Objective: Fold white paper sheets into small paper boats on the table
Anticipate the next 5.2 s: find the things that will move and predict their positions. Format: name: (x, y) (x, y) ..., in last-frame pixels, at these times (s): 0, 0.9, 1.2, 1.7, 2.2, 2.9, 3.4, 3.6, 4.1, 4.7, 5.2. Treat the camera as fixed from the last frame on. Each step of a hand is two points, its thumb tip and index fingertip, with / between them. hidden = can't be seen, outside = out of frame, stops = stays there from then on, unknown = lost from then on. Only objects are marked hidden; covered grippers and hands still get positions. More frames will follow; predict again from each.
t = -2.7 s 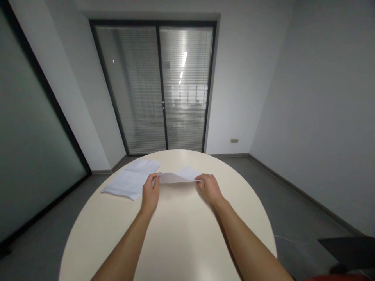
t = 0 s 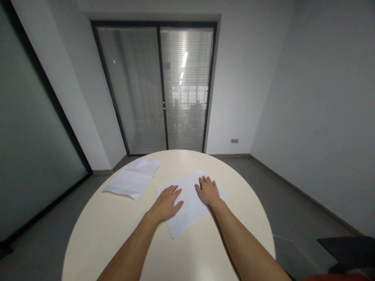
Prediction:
white paper sheet: (187, 201) (185, 195) (185, 195) (183, 185) (181, 181) (182, 180) stops
left hand: (182, 202)/(182, 190) (177, 194)/(175, 186) (174, 193)/(171, 186) (180, 196)/(179, 187) (181, 196)/(179, 187) (180, 198)/(182, 196) (177, 193)/(178, 194) (174, 190)/(174, 192) (170, 185)/(169, 189) (167, 181)/(167, 184) (166, 181)/(166, 179)
right hand: (196, 185)/(198, 179) (186, 195)/(184, 184) (192, 189)/(191, 181) (187, 196)/(188, 184) (185, 207)/(182, 192) (188, 199)/(186, 191) (195, 188)/(197, 191) (197, 186)/(198, 186) (199, 182)/(202, 184) (201, 182)/(200, 177) (202, 179)/(202, 175)

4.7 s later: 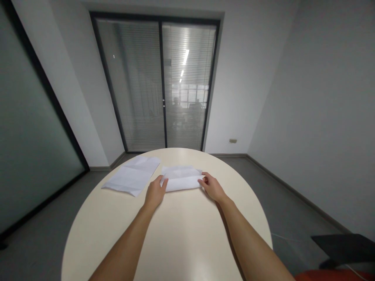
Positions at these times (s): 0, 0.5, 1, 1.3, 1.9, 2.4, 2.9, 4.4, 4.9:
white paper sheet: (182, 179) (183, 177) (182, 176) (184, 175) (183, 176) (182, 182) (182, 184) stops
left hand: (167, 179)/(166, 181) (165, 179)/(165, 176) (164, 179)/(164, 177) (166, 180)/(165, 179) (165, 182)/(165, 186) (163, 186)/(161, 178) (172, 191)/(173, 180) (182, 194)/(180, 185) (176, 190)/(178, 184)
right hand: (200, 180)/(199, 175) (201, 177)/(201, 173) (200, 179)/(200, 172) (201, 178)/(201, 172) (201, 177)/(202, 171) (200, 182)/(200, 174) (199, 186)/(197, 177) (187, 190)/(191, 179) (190, 189)/(185, 186)

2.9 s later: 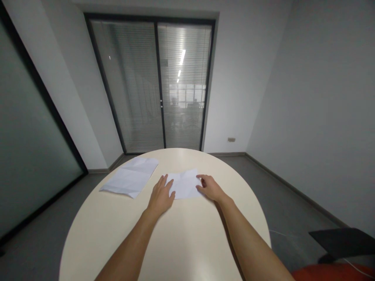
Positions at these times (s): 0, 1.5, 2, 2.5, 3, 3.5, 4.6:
left hand: (172, 192)/(172, 181) (182, 195)/(179, 185) (176, 191)/(178, 185) (174, 190)/(175, 186) (180, 193)/(179, 193) (177, 190)/(178, 191) (177, 192)/(173, 183)
right hand: (198, 186)/(197, 177) (187, 191)/(190, 180) (189, 190)/(185, 187) (186, 204)/(183, 190) (187, 194)/(186, 191) (191, 184)/(191, 189) (184, 192)/(182, 184)

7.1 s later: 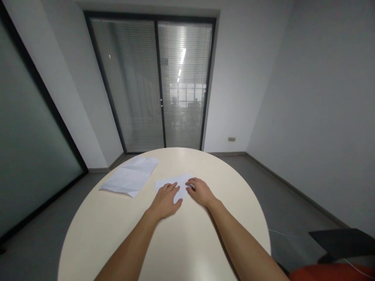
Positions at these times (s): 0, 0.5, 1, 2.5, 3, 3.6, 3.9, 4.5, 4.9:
left hand: (180, 199)/(180, 187) (175, 197)/(180, 187) (175, 198)/(180, 187) (183, 197)/(181, 187) (184, 208)/(184, 192) (181, 198)/(184, 197) (180, 190)/(178, 197) (175, 188)/(175, 182) (174, 191)/(175, 182)
right hand: (188, 188)/(185, 185) (182, 202)/(182, 187) (183, 201)/(182, 187) (183, 198)/(180, 187) (191, 188)/(186, 185) (191, 189)/(186, 187) (186, 189)/(185, 193) (186, 192)/(186, 193) (187, 194)/(182, 189)

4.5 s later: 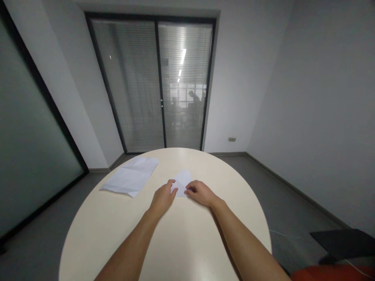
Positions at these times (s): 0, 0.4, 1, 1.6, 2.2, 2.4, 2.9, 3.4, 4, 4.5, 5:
left hand: (175, 188)/(175, 182) (174, 191)/(175, 182) (179, 193)/(180, 189) (173, 191)/(175, 188) (174, 191)/(173, 186) (170, 190)/(171, 186) (180, 194)/(174, 186) (177, 193)/(175, 186) (177, 194)/(177, 187) (177, 193)/(181, 191) (177, 191)/(178, 190)
right hand: (186, 192)/(186, 193) (187, 194)/(183, 189) (185, 195)/(182, 185) (183, 196)/(182, 186) (184, 198)/(182, 186) (184, 201)/(183, 186) (184, 201)/(182, 187) (183, 199)/(182, 189) (185, 195)/(184, 188) (185, 198)/(181, 189) (184, 198)/(182, 197)

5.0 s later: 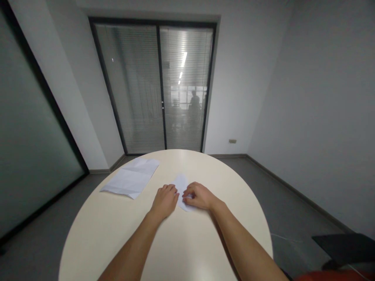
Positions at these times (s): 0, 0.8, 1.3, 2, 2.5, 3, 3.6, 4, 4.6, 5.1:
left hand: (178, 194)/(179, 192) (174, 196)/(181, 189) (180, 196)/(181, 191) (181, 203)/(181, 194) (179, 202)/(180, 194) (179, 201)/(180, 195) (179, 193)/(180, 192) (178, 192)/(179, 195) (176, 194)/(178, 194) (173, 194)/(178, 190)
right hand: (185, 200)/(182, 199) (182, 205)/(181, 188) (184, 205)/(182, 190) (186, 204)/(184, 192) (186, 202)/(185, 194) (186, 201)/(185, 196) (187, 192)/(189, 198) (190, 190)/(190, 193) (193, 189)/(188, 187) (193, 190)/(187, 189)

